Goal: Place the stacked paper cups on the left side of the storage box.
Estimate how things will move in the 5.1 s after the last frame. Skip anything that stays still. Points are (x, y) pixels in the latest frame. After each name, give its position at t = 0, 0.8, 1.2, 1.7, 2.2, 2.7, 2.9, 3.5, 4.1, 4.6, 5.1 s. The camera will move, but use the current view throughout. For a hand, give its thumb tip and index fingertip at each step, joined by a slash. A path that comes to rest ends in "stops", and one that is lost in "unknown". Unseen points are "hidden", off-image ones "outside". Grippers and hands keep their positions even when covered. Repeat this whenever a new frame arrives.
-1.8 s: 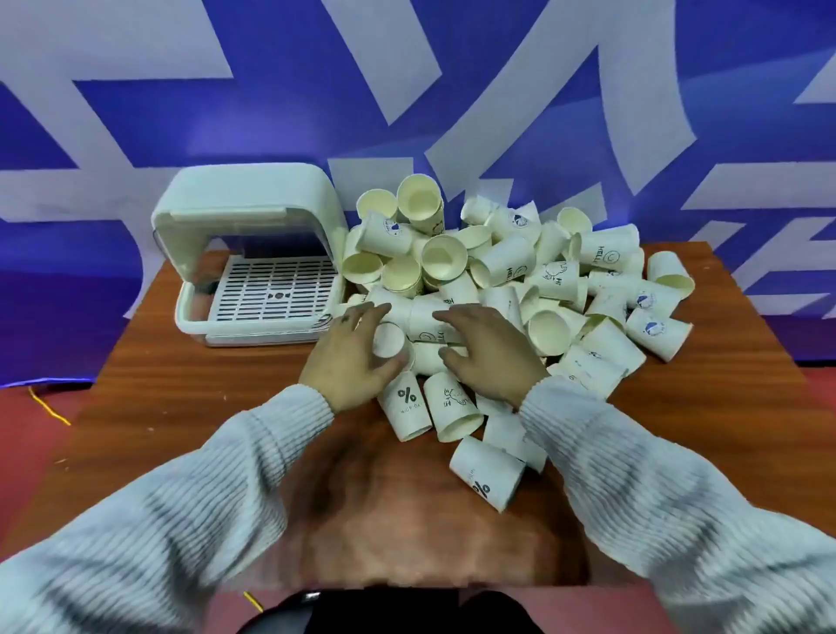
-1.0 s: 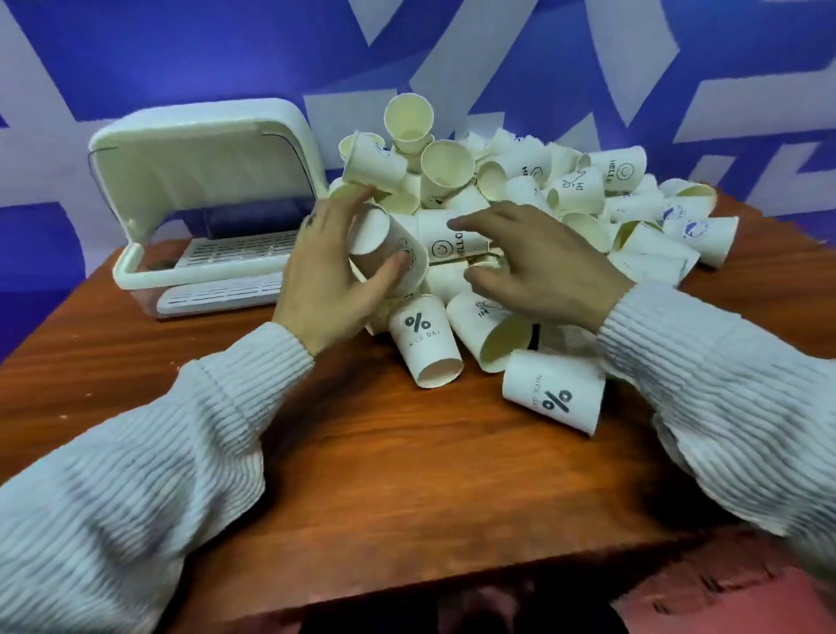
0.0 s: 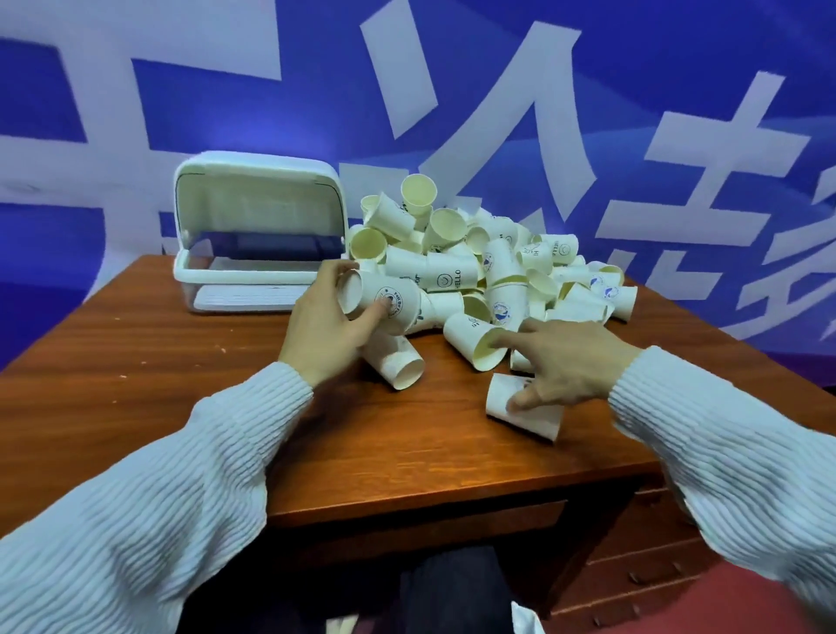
white paper cup with round emblem: (380, 299) (297, 198) (236, 196) (247, 215) (314, 214) (316, 237) (316, 246) (316, 246) hidden hidden hidden
white paper cup with percent sign: (525, 405) (391, 241) (319, 257) (312, 253) (318, 255) hidden hidden hidden hidden hidden hidden
white paper cup: hidden (365, 287) (365, 287) (365, 287) (365, 287) (365, 287) (371, 292) (283, 216) (279, 214) (316, 204) (315, 219)
white paper cup with black print: hidden hidden hidden hidden hidden (393, 262) (396, 270) (332, 205) (317, 250) (317, 250) hidden
left hand: (389, 301)/(358, 269) (305, 208)/(283, 190) (246, 204)/(229, 196) (271, 232)/(229, 200) (329, 235)/(303, 183) (372, 280)/(365, 245) (374, 321)/(379, 256) (264, 207)/(267, 192) (252, 194)/(259, 190) (287, 191)/(292, 191) (327, 231)/(326, 222)
right hand: (504, 403)/(489, 340) (385, 266)/(390, 217) (325, 245)/(302, 237) (298, 253)/(289, 233) (357, 234)/(355, 231) (380, 271)/(378, 245) (395, 286)/(380, 242) (323, 216)/(344, 178) (305, 261)/(316, 236) (324, 266)/(329, 234) (389, 251)/(381, 245)

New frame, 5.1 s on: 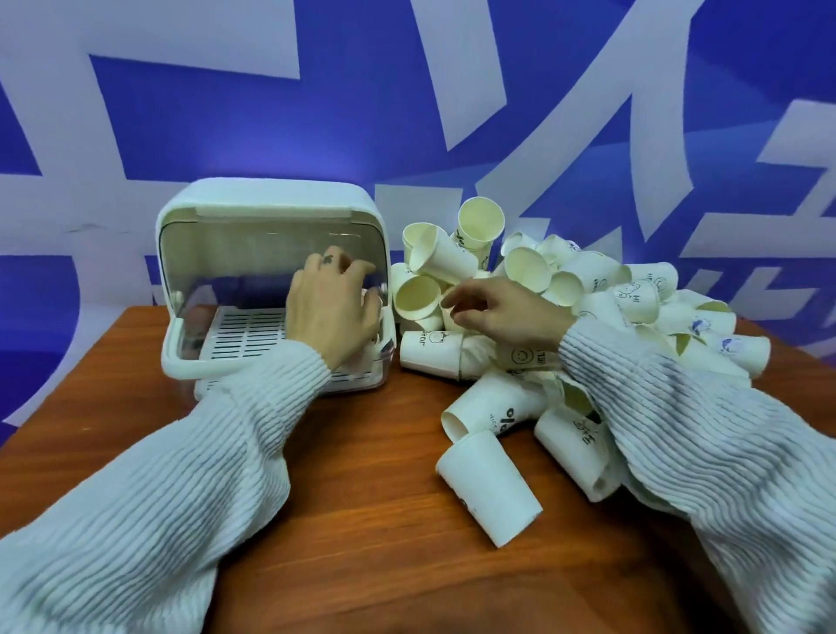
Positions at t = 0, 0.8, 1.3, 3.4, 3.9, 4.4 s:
white paper cup: (355, 278) (353, 310) hidden hidden hidden hidden
white paper cup with percent sign: (489, 486) (488, 480) (315, 265) (353, 302) (353, 302) hidden
white paper cup with percent sign: (485, 408) (456, 378) (370, 261) hidden hidden hidden
white paper cup with blue logo: hidden (538, 406) (538, 406) (465, 368) (278, 248) (280, 258)
white paper cup with cartoon animal: (580, 451) (580, 451) (580, 451) (549, 429) (372, 245) (353, 288)
left hand: (370, 291)/(366, 275) (458, 476)/(474, 426) (292, 257)/(291, 227) (475, 392)/(467, 318) (309, 251)/(243, 198) (301, 247)/(252, 207)
right hand: (457, 317)/(442, 304) (473, 406)/(442, 351) (388, 273)/(355, 236) (528, 407)/(490, 403) (407, 228)/(395, 212) (376, 262)/(371, 266)

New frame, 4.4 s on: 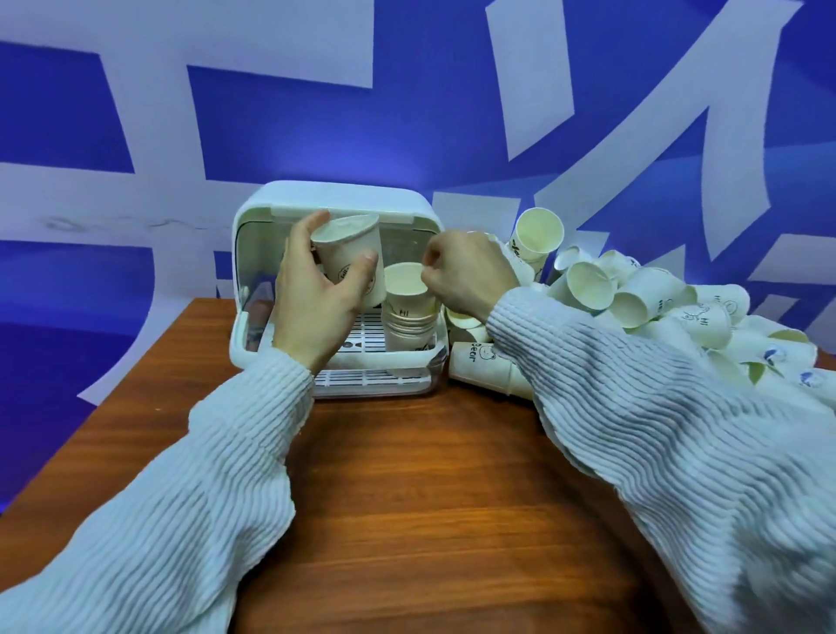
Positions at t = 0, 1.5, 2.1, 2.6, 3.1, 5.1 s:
white paper cup with blue logo: (351, 259) (416, 306) (416, 306) hidden hidden hidden
white paper cup with black lettering: (481, 367) (512, 345) (355, 215) (367, 237) (424, 303) (424, 303)
white paper cup: hidden (548, 343) (435, 253) (414, 300) hidden hidden
left hand: (371, 249)/(325, 209) (486, 371)/(499, 321) (386, 236)/(327, 182) (398, 249)/(331, 196) (452, 303)/(408, 276) unknown
right hand: (435, 269)/(429, 272) (548, 370)/(546, 316) (447, 273)/(424, 199) (430, 325)/(411, 246) (487, 309)/(464, 239) (710, 440)/(682, 400)

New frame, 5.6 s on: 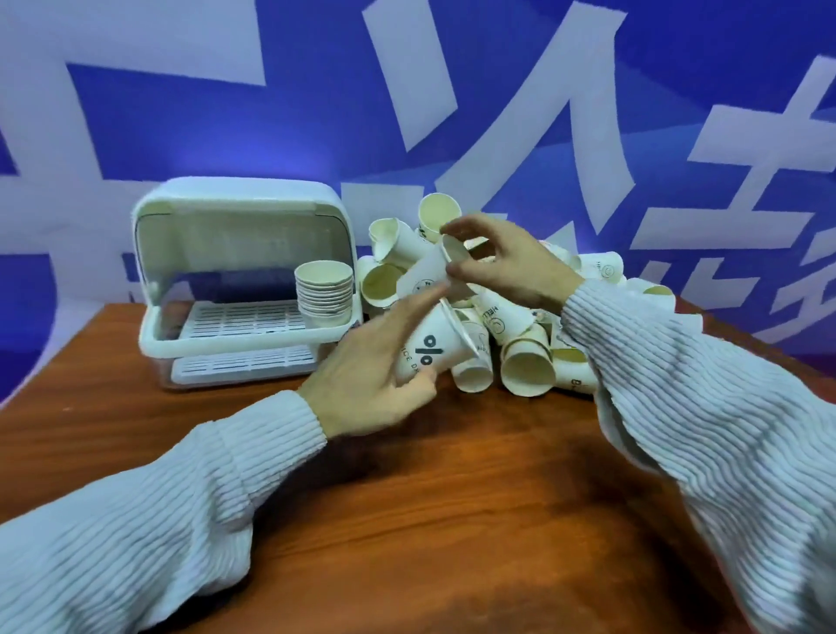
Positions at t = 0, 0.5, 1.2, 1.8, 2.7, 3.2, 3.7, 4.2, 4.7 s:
white paper cup with percent sign: (435, 344) (232, 233) (317, 233) (323, 270) (323, 270) (323, 270) hidden hidden hidden
white paper cup with blue logo: (434, 271) (314, 249) hidden hidden hidden hidden hidden hidden hidden
white HELLO smiley paper cup: (473, 359) (473, 359) (473, 359) (473, 359) (445, 332) (271, 212) (244, 227) (322, 250) (326, 254)
white paper cup: hidden hidden hidden (520, 361) (496, 329) (366, 213) (314, 265) hidden hidden
left hand: (435, 373)/(451, 283) (272, 251)/(189, 195) (341, 251)/(298, 194) (436, 349)/(431, 305) (459, 337)/(430, 291) (301, 232)/(238, 166) (262, 225)/(228, 197) (341, 256)/(324, 240) (356, 288)/(341, 257)
right hand: (450, 265)/(441, 236) (301, 234)/(299, 210) (349, 273)/(350, 228) (453, 271)/(440, 252) (509, 303)/(507, 297) (410, 204)/(404, 194) (341, 260)/(341, 260) (393, 238)/(390, 244) (390, 254)/(387, 235)

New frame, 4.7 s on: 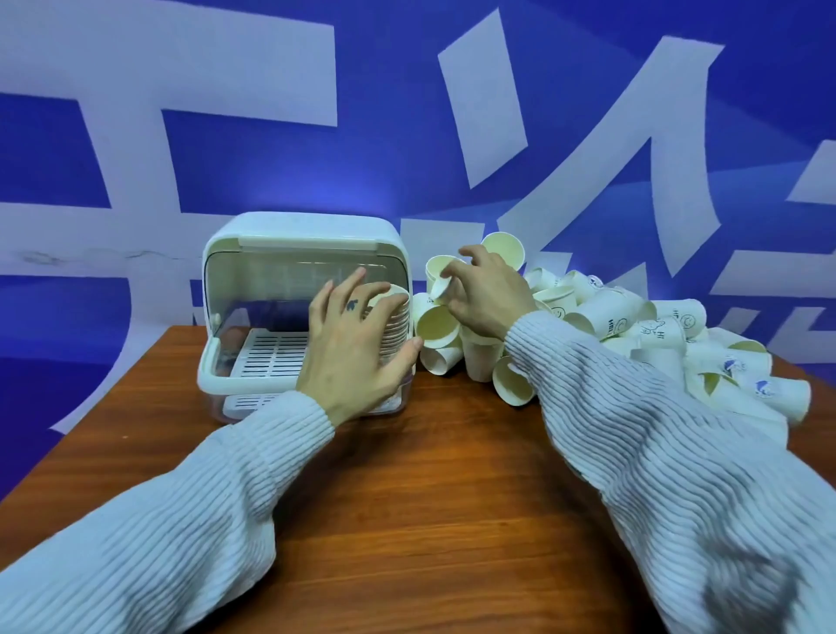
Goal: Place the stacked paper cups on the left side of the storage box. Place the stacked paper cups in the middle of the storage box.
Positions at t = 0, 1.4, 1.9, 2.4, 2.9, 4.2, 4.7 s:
white paper cup: hidden (332, 281) (305, 265) (377, 256) (378, 297) hidden hidden
dented white paper cup: (451, 281) (468, 235) (372, 299) hidden hidden hidden hidden
white paper cup with cartoon animal: (438, 327) (438, 327) (438, 327) (438, 327) (438, 327) (441, 331) (451, 306)
white paper cup: (481, 356) (481, 356) (481, 356) (481, 356) (481, 356) (481, 357) (496, 327)
left hand: (415, 338)/(400, 302) (360, 293)/(304, 238) (324, 263)/(277, 236) (390, 267)/(369, 229) (402, 314)/(382, 286) (435, 332)/(430, 307) (444, 310)/(425, 294)
right hand: (449, 296)/(446, 275) (496, 223)/(490, 230) (383, 307)/(372, 308) (441, 273)/(435, 269) (448, 291)/(443, 287) (492, 349)/(483, 327) (514, 332)/(519, 329)

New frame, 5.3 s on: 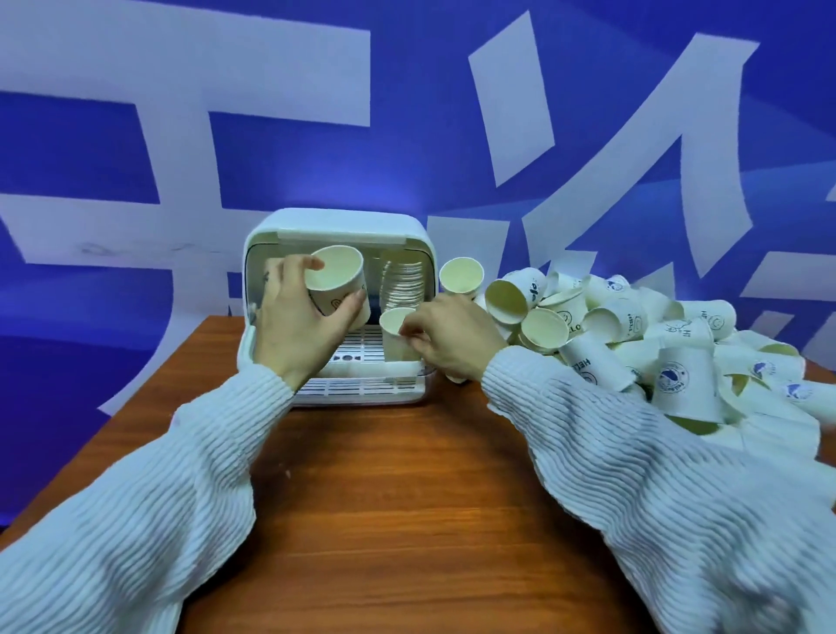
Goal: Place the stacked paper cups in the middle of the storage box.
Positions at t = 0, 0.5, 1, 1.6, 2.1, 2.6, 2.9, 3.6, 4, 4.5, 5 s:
white paper cup with cartoon animal: (338, 284) (403, 290) (417, 332) (417, 332) (417, 332) (417, 332) (417, 332) hidden hidden hidden hidden
white paper cup: (401, 333) (410, 348) hidden hidden hidden hidden hidden hidden hidden hidden hidden
white paper cup: hidden hidden (510, 406) (518, 354) (546, 354) (519, 387) (469, 365) (347, 309) (397, 285) (397, 308) (397, 328)
white paper cup with blue logo: (684, 386) (684, 386) (684, 386) (684, 386) (688, 375) (615, 303) (505, 330) (406, 327) (406, 332) hidden hidden
white HELLO smiley paper cup: hidden hidden hidden hidden (598, 365) (598, 365) (598, 365) (598, 365) (598, 365) (589, 369) (611, 352)
left hand: (360, 292)/(319, 267) (412, 296)/(397, 249) (436, 339)/(416, 316) (532, 361)/(517, 332) (562, 371)/(523, 324) (539, 390)/(525, 331) (484, 369)/(470, 312) (356, 303)/(321, 261) (411, 289)/(386, 252) (478, 343)/(464, 316) (577, 384)/(538, 366)
right hand: (411, 337)/(402, 335) (467, 294)/(459, 295) (491, 315)/(490, 310) (523, 341)/(531, 335) (656, 363)/(696, 333) (619, 312)/(625, 288) (498, 354)/(499, 302) (390, 345)/(419, 349) (433, 305)/(439, 295) (565, 336)/(580, 316) (596, 362)/(629, 307)

